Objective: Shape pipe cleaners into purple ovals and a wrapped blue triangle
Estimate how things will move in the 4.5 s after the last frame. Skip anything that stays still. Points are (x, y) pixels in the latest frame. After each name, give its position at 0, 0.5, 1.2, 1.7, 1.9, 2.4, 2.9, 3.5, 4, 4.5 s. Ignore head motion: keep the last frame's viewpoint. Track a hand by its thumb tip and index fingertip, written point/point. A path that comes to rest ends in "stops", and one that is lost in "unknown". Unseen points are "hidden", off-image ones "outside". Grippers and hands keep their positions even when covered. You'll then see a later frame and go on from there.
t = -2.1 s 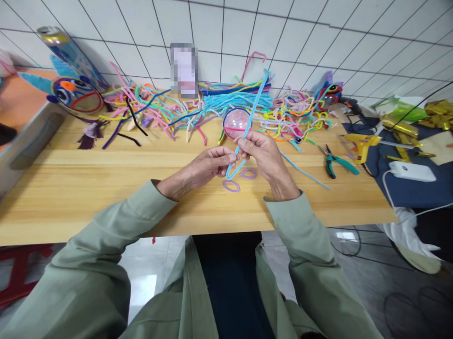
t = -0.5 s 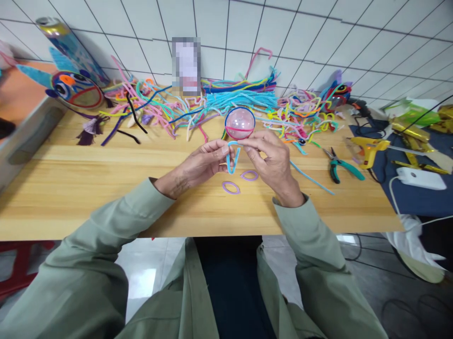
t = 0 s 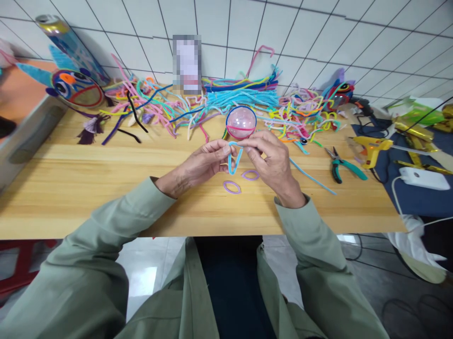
light blue pipe cleaner: (235, 145) (235, 146) (235, 148) (236, 147) (235, 148) (236, 149) (236, 151) (235, 152) (235, 152) (238, 158)
left hand: (232, 150)/(228, 154) (232, 148)/(234, 140) (231, 148)/(233, 143) (232, 149)/(235, 142) (235, 150)/(235, 147) (238, 153)/(237, 149) (238, 154)/(234, 152) (242, 160)/(231, 159) (241, 161)/(231, 160) (238, 153)/(234, 157)
right hand: (244, 147)/(233, 147) (243, 148)/(234, 149) (243, 148)/(234, 150) (244, 147)/(238, 149) (240, 148)/(237, 149) (240, 148)/(241, 149) (239, 153)/(239, 155) (235, 154)/(242, 155) (237, 156)/(240, 155) (242, 160)/(243, 161)

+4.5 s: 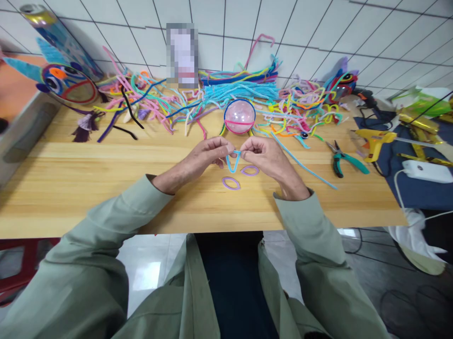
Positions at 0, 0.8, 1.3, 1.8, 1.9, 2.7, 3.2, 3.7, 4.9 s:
light blue pipe cleaner: (237, 153) (238, 160) (236, 171) (237, 170) (240, 154) (251, 146) (246, 119) (255, 115) (247, 96)
left hand: (237, 148)/(232, 152) (238, 156)/(231, 159) (239, 167)/(233, 166) (238, 162)/(232, 166) (235, 149)/(230, 157) (243, 146)/(254, 136) (245, 130)/(238, 125) (253, 127)/(249, 121) (234, 103)/(235, 95)
right hand: (241, 155)/(242, 156) (242, 160)/(241, 160) (240, 165)/(238, 166) (242, 165)/(241, 164) (247, 157)/(246, 156) (250, 142)/(254, 140) (244, 137)/(248, 133) (249, 128)/(255, 130) (255, 96)/(263, 103)

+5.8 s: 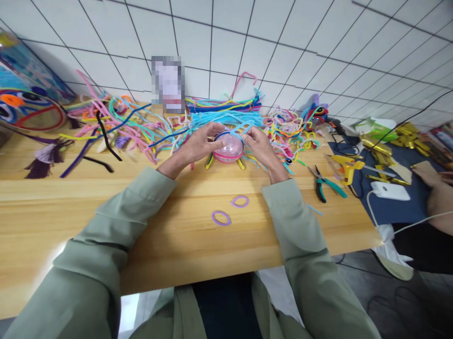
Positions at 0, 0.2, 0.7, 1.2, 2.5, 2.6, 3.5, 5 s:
light blue pipe cleaner: (238, 130) (237, 131) (237, 130) (228, 118) (221, 121) (222, 119) (225, 171) (226, 186)
right hand: (239, 133)/(245, 139) (239, 133)/(244, 139) (239, 134)/(243, 139) (225, 125)/(231, 129) (225, 128)/(227, 131) (225, 127)/(228, 130) (225, 178)/(228, 174) (232, 182)/(233, 183)

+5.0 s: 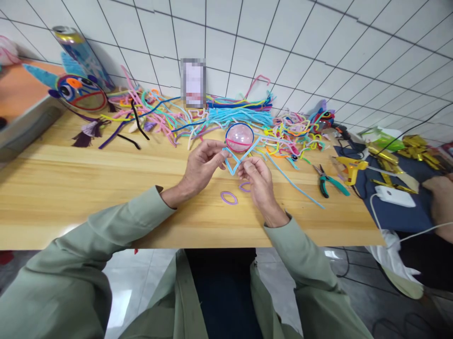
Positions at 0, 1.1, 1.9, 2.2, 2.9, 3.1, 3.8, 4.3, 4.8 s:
light blue pipe cleaner: (239, 163) (242, 164) (235, 170) (230, 175) (229, 178) (229, 179) (233, 172) (240, 170) (241, 166)
left hand: (232, 154)/(225, 148) (235, 159)/(229, 150) (241, 167)/(236, 165) (240, 169)/(233, 170) (236, 169)/(230, 171) (235, 167)/(228, 171) (239, 161)/(231, 169) (236, 158)/(228, 164) (230, 150)/(223, 156)
right hand: (245, 160)/(244, 164) (241, 163)/(244, 165) (240, 168)/(234, 163) (244, 170)/(235, 168) (243, 171)/(234, 171) (242, 171)/(233, 171) (241, 167)/(235, 164) (250, 164)/(246, 166) (242, 161)/(242, 172)

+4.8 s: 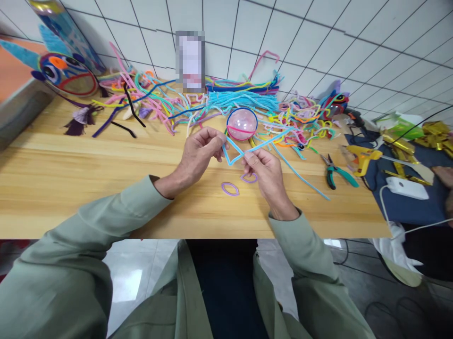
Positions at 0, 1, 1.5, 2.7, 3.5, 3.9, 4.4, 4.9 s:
light blue pipe cleaner: (243, 154) (249, 152) (250, 151) (244, 105) (248, 131) (240, 151) (238, 158) (237, 157)
left hand: (230, 137)/(222, 143) (240, 161)/(234, 165) (240, 162)/(233, 162) (231, 161)/(230, 166) (230, 150)/(229, 152) (235, 152)/(232, 155) (236, 162)/(232, 162) (235, 160)/(233, 161)
right hand: (243, 149)/(244, 162) (249, 149)/(252, 159) (250, 147)/(251, 158) (248, 107)/(246, 113) (247, 125)/(253, 139) (238, 153)/(242, 159) (234, 159)/(241, 165) (235, 158)/(239, 159)

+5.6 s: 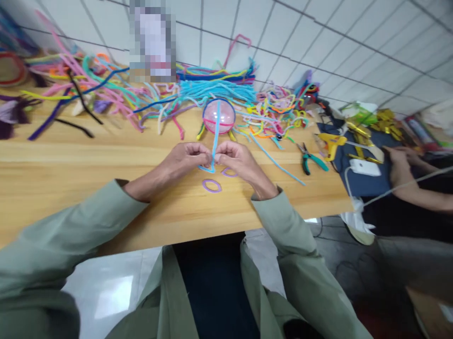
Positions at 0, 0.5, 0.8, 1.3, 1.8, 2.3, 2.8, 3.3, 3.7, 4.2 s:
yellow hot glue gun: (332, 141) (332, 141) (332, 141) (333, 142) (348, 130) (266, 154) (247, 164) stops
left hand: (213, 159)/(211, 162) (220, 166)/(213, 167) (220, 167)/(213, 168) (215, 166)/(213, 167) stops
right hand: (214, 158)/(217, 157) (217, 164)/(219, 163) (257, 154)/(260, 155) (331, 151)/(339, 149) (336, 139)/(337, 138) (255, 167)/(258, 166) (244, 173)/(247, 173) stops

